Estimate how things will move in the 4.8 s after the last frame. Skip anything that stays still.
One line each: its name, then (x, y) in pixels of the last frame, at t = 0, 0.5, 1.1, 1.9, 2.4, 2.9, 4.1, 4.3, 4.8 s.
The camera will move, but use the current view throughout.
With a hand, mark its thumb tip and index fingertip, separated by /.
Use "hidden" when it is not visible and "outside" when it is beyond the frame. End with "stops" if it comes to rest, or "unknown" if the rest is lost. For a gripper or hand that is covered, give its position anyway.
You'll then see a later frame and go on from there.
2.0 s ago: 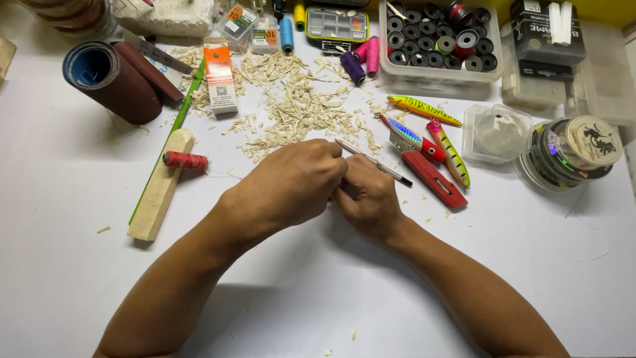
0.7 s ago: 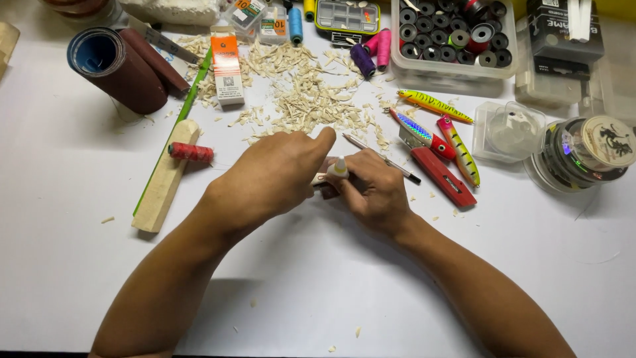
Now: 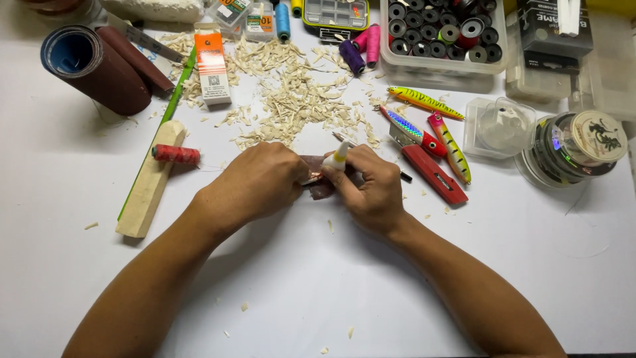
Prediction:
small white glue bottle: (335, 162) (331, 163) (328, 167) (361, 127) (360, 118) (360, 118) (358, 101) (356, 98) (327, 37)
carved wooden lure with red thread tail: (311, 179) (307, 179) (308, 178) (300, 171) (298, 170) (312, 175) (300, 171) (305, 182) (302, 177)
folded piece of maroon sandpaper: (322, 180) (322, 180) (322, 180) (322, 180) (322, 180) (324, 169) (335, 182) stops
left hand: (292, 186)/(299, 183) (292, 185)/(301, 184) (292, 180)/(299, 182) (286, 176)/(304, 156) (277, 176)/(302, 153) (291, 165)/(315, 155) (300, 167)/(297, 167) (300, 177)/(303, 176) (288, 183)/(296, 175)
right hand: (328, 167)/(327, 166) (326, 168)/(325, 169) (323, 171)/(325, 171) (356, 131)/(365, 117) (372, 139)/(372, 124) (333, 167)/(330, 147) (355, 108)/(374, 82) (359, 107)/(369, 77) (324, 33)/(327, 29)

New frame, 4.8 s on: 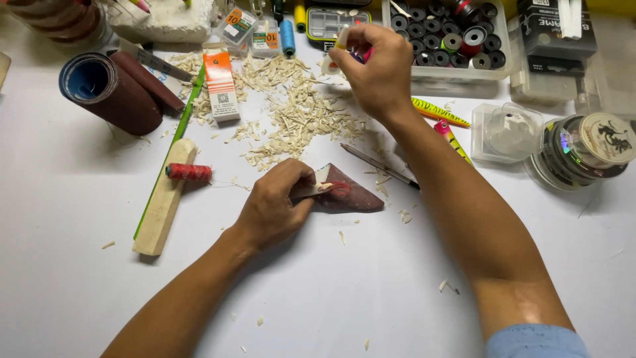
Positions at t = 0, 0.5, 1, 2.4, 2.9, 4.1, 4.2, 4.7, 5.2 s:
small white glue bottle: (335, 55) (311, 35) (308, 41) stops
carved wooden lure with red thread tail: (314, 190) (313, 191) (313, 191) (312, 188) (311, 189) (319, 189) (314, 189) (333, 182) (331, 175)
left hand: (300, 197)/(308, 189) (300, 197)/(308, 190) (301, 198)/(308, 189) (310, 194)/(310, 183) (309, 194)/(310, 183) (318, 197)/(320, 184) (313, 196)/(315, 182) (332, 188)/(336, 174) (329, 180)/(336, 165)
right hand: (331, 49)/(334, 46) (299, 32)/(310, 35) (302, 49)/(322, 23) (537, 80)/(529, 80) (537, 112)/(535, 111) unknown

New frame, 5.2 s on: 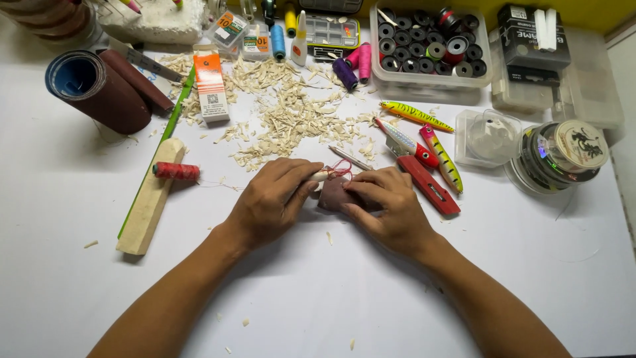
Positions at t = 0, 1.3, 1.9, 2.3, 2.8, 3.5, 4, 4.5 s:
carved wooden lure with red thread tail: (318, 176) (327, 193) (332, 197) (328, 197) (325, 187) (312, 186) (304, 187) (307, 192)
red utility knife: (425, 182) (425, 182) (425, 182) (425, 182) (425, 182) (416, 169) (414, 167) (370, 204)
left hand: (316, 180)/(323, 166) (325, 197)/(328, 185) (332, 201)/(332, 190) (332, 200)/(332, 188) (322, 191)/(329, 179) (315, 185)/(319, 170) (315, 183)/(312, 180) (324, 183)/(323, 179)
right hand: (343, 205)/(347, 186) (342, 202)/(343, 184) (342, 205)/(343, 187) (348, 197)/(347, 195) (360, 185)/(357, 185) (401, 164)/(413, 152) (404, 167)/(416, 147) (358, 208)/(361, 177)

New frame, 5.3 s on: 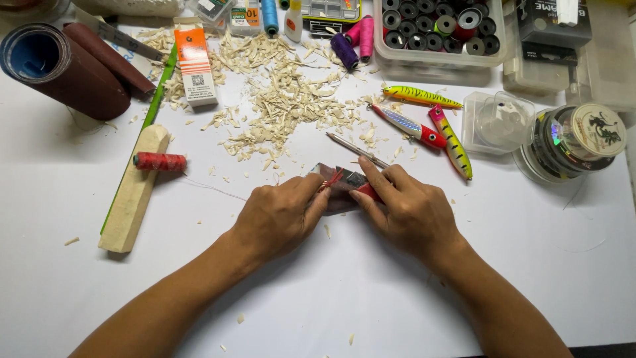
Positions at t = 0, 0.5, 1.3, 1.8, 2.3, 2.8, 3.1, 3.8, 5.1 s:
carved wooden lure with red thread tail: (318, 190) (310, 191) (324, 188) (332, 196) (331, 195) (330, 194) (330, 194) (333, 192) (340, 201)
red utility knife: (368, 190) (387, 169) (419, 161) stops
left hand: (330, 192)/(320, 192) (326, 192)/(317, 180) (322, 185)/(327, 183) (329, 192)/(335, 193) (331, 193)/(334, 194) (331, 192)/(334, 195) (331, 192)/(336, 195) (329, 190)/(333, 186) (339, 205)/(342, 189)
right hand: (357, 191)/(362, 158) (379, 171)/(386, 144) (373, 179)/(377, 150) (359, 200)/(355, 202) (350, 201)/(351, 183) (348, 204)/(349, 201) (344, 201)/(349, 191) (366, 191)/(370, 191) (354, 204)/(360, 170)

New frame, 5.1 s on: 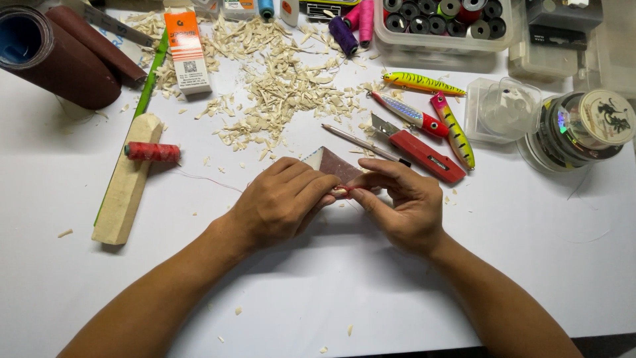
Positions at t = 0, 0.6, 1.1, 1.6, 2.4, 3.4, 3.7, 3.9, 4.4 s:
carved wooden lure with red thread tail: (338, 192) (338, 196) (337, 191) (334, 187) (331, 197) (320, 190) (321, 189) stops
left hand: (336, 196)/(339, 180) (338, 198)/(341, 182) (337, 195)/(339, 180) (333, 192)/(333, 179) (323, 186)/(332, 176) (316, 174)/(315, 179) (316, 172)/(315, 176) (314, 170)/(313, 173) (312, 166)/(310, 171)
right hand: (352, 195)/(358, 160) (345, 193)/(349, 161) (344, 194)/(353, 168) (341, 199)/(351, 175) (345, 198)/(346, 190) (367, 173)/(369, 173) (348, 190)/(350, 173) (365, 175)/(362, 165) (357, 180)/(354, 159)

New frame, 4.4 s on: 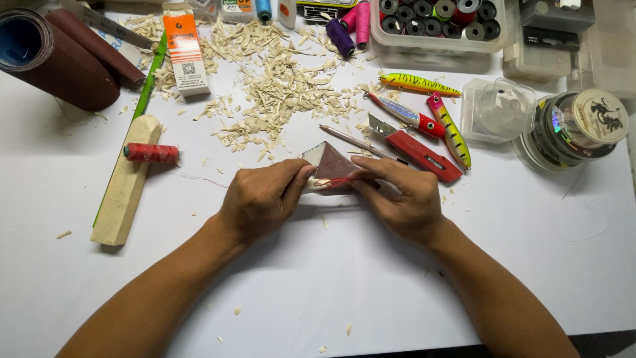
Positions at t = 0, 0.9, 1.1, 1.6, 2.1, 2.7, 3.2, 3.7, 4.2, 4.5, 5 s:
carved wooden lure with red thread tail: (317, 184) (319, 183) (318, 183) (322, 178) (334, 177) (369, 161) (373, 162) (371, 199) (366, 201) (371, 186) (359, 150)
spool of red thread: (151, 153) (151, 153) (151, 153) (151, 153) (151, 153) (151, 153) (151, 153) (151, 153) (169, 161) stops
left hand: (310, 167)/(308, 171) (312, 169)/(310, 172) (310, 169)/(309, 172) (301, 168)/(315, 147) (339, 190)/(315, 178) (235, 187)/(238, 164) (248, 173)/(249, 155) (320, 197)/(295, 184) (339, 206)/(302, 193) (340, 185)/(310, 175) (315, 145)/(289, 140)
right hand: (355, 180)/(352, 159) (363, 169)/(358, 162) (373, 162)/(366, 158) (337, 201)/(345, 156) (334, 200)/(337, 174) (361, 171)/(366, 154) (365, 170)/(369, 154) (333, 220)/(330, 184) (333, 218)/(331, 209) (337, 200)/(348, 203) (334, 155)/(337, 158)

